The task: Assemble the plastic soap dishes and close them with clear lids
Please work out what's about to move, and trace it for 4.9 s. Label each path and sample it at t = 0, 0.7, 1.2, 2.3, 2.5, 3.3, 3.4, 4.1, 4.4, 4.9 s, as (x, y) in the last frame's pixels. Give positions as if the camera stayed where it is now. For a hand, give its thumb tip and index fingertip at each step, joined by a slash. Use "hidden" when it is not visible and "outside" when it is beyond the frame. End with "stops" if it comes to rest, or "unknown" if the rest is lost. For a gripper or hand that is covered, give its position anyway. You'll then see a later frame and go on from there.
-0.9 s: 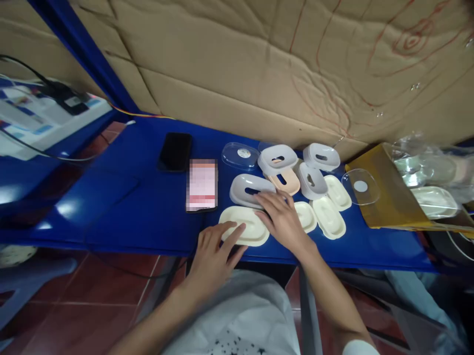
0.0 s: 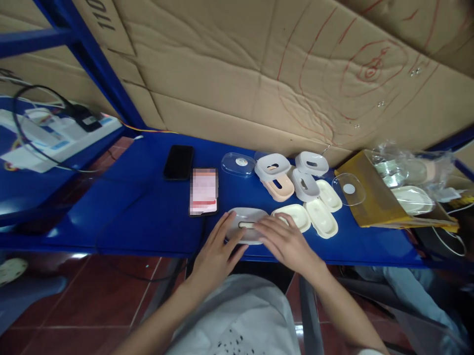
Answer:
gray slotted soap dish insert: (246, 225) (245, 223) (244, 228) (242, 179) stops
clear oval lid with sticker: (238, 164) (239, 170) (245, 223) (242, 176) stops
cream soap dish base: (293, 217) (293, 217) (293, 217) (279, 232) (272, 237) (260, 227) (261, 228) (260, 229) (260, 229) (259, 225)
peach slotted soap dish insert: (279, 185) (279, 185) (279, 185) (279, 185) (280, 185) (257, 228) stops
clear oval lid with sticker: hidden hidden (264, 159) (264, 159) (264, 159) (264, 159) (264, 159) (264, 159) (267, 160) (267, 206)
gray slotted soap dish insert: (273, 166) (273, 166) (273, 166) (273, 166) (273, 166) (273, 166) (273, 166) (275, 194) stops
left hand: (243, 243)/(247, 229) (236, 240)/(224, 214) (238, 242)/(227, 213) (267, 229)/(274, 212) (265, 256)/(269, 239) (246, 246)/(252, 232) (247, 248)/(253, 234) (246, 247)/(256, 240) (245, 246)/(255, 234) (242, 243)/(244, 215)
right hand: (259, 236)/(248, 227) (240, 193)/(234, 153) (247, 245)/(237, 215) (283, 241)/(280, 218) (278, 205)/(277, 188) (279, 247)/(261, 240) (278, 239)/(263, 231) (274, 190)/(268, 186) (269, 173)/(265, 155) (273, 228)/(266, 199)

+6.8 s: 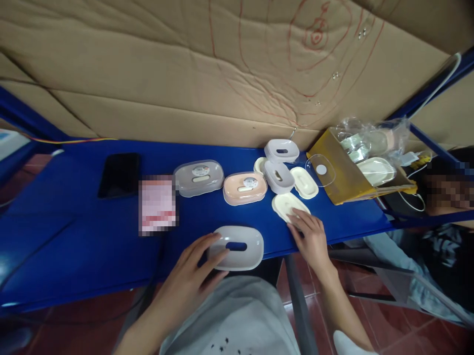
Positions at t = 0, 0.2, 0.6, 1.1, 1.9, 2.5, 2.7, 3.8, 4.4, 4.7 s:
gray slotted soap dish insert: (236, 248) (234, 241) (239, 233) (233, 240) (230, 239) (232, 245) (231, 242) (232, 245) (230, 245) (224, 223)
cream soap dish base: (290, 208) (275, 223) (242, 254) (234, 242) (228, 238) hidden hidden hidden hidden hidden
clear oval lid with sticker: (321, 170) (321, 170) (321, 170) (321, 170) (316, 175) (231, 241) (231, 239) (231, 242) (230, 242) (224, 219)
cream soap dish base: (304, 182) (304, 182) (304, 182) (304, 182) (304, 182) (304, 182) (304, 182) (304, 182) (304, 182) (297, 193)
left hand: (221, 266)/(228, 252) (219, 261)/(223, 252) (228, 255)/(232, 248) (225, 264)/(228, 257) (219, 257)/(223, 252) (223, 264)/(218, 229) (223, 263)/(217, 228) (222, 266)/(223, 232) (221, 263)/(220, 232) (217, 237)/(210, 213)
right hand: (290, 224)/(286, 217) (279, 242)/(274, 233) (272, 245)/(276, 220) (260, 251)/(252, 231) (325, 177)/(331, 165) (234, 273)/(225, 259) (237, 264)/(224, 257) (233, 269)/(218, 259) (236, 271)/(226, 242) (288, 214)/(289, 202)

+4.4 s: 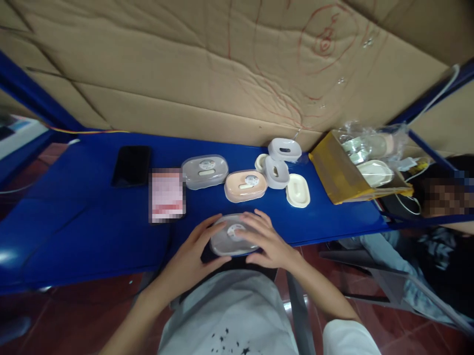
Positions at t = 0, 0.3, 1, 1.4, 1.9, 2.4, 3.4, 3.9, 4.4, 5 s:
gray slotted soap dish insert: (236, 236) (231, 214) (217, 190) stops
clear oval lid with sticker: (236, 233) (231, 210) (217, 186) stops
cream soap dish base: (298, 190) (300, 192) (253, 226) (242, 230) (244, 226) (244, 225) (246, 224) (246, 224) hidden hidden
gray slotted soap dish insert: (276, 172) (276, 172) (276, 172) (277, 198) (244, 226) stops
clear oval lid with sticker: hidden hidden hidden hidden hidden hidden (291, 155) (299, 161) (246, 223) (247, 222)
gray slotted soap dish insert: (284, 150) (284, 150) (284, 150) (284, 150) (284, 150) (287, 160) (302, 191) stops
left hand: (226, 252)/(227, 223) (223, 228)/(218, 204) (244, 245)/(252, 236) (230, 246)/(237, 227) (230, 243)/(236, 229) (231, 241)/(238, 227) (231, 243)/(238, 226) (231, 241)/(235, 218) (233, 242)/(230, 212) (233, 241)/(233, 217)
right hand: (241, 260)/(232, 232) (291, 211)/(292, 199) (279, 205)/(274, 190) (289, 219)/(282, 207) (258, 249)/(252, 240) (289, 171)/(288, 167) (298, 164)/(300, 148) (293, 175)/(299, 152) (249, 245)/(240, 219) (250, 247)/(244, 221)

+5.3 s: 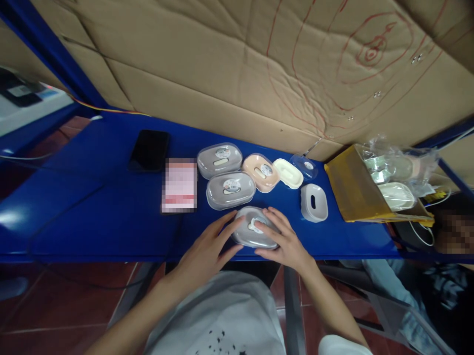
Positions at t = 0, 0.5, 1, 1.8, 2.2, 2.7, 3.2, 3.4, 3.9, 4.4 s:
gray slotted soap dish insert: (255, 229) (256, 227) (257, 215) (267, 202) stops
clear oval lid with sticker: (255, 226) (257, 225) (258, 211) (268, 198) stops
cream soap dish base: (287, 174) (287, 174) (297, 194) (304, 235) (291, 243) (256, 240) (251, 250) (250, 246) hidden hidden
gray slotted soap dish insert: (313, 202) (313, 202) (313, 202) (325, 207) (288, 238) (252, 240) (248, 251) (247, 248) (252, 243) (251, 241)
clear oval lid with sticker: (304, 166) (304, 166) (304, 166) (304, 166) (304, 166) (304, 166) (308, 187) (310, 212) (253, 239) (252, 237)
left hand: (239, 244)/(243, 218) (238, 245)/(250, 228) (248, 240)/(256, 217) (291, 245)/(301, 236) (279, 250)/(288, 234) (236, 254)/(246, 239) (231, 266)/(240, 239) (230, 260)/(234, 227) (237, 256)/(236, 219) (237, 255)/(241, 224)
right hand: (256, 250)/(256, 224) (269, 245)/(269, 207) (296, 209)/(293, 203) (329, 225)/(328, 216) (302, 267)/(297, 255) (291, 233)/(281, 225) (306, 200)/(313, 186) (309, 223)/(316, 211) (263, 270)/(262, 246) (253, 267)/(252, 240)

